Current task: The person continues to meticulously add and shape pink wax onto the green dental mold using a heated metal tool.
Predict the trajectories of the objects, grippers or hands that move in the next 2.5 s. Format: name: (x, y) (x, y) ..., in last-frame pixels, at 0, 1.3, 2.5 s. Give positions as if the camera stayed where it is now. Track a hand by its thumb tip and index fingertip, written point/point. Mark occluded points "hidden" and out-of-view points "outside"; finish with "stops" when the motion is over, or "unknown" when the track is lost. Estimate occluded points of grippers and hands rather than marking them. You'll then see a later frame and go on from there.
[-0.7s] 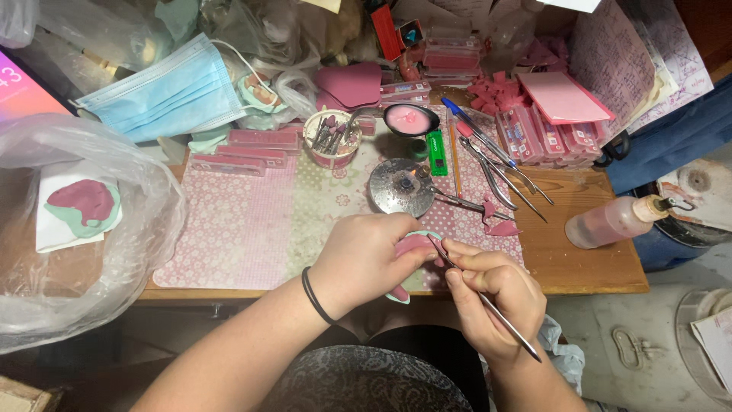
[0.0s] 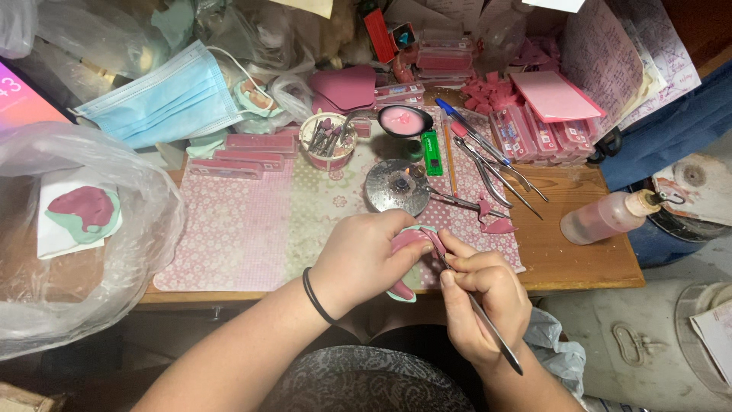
green dental mold with pink wax: (412, 252) (402, 252) (437, 262)
metal wax carving tool: (483, 315) (574, 314) (608, 266)
left hand: (424, 242)/(412, 239) (414, 223)/(409, 234) (433, 272)/(433, 252)
right hand: (447, 277)/(457, 287) (531, 258)/(573, 290) (579, 224)/(629, 242)

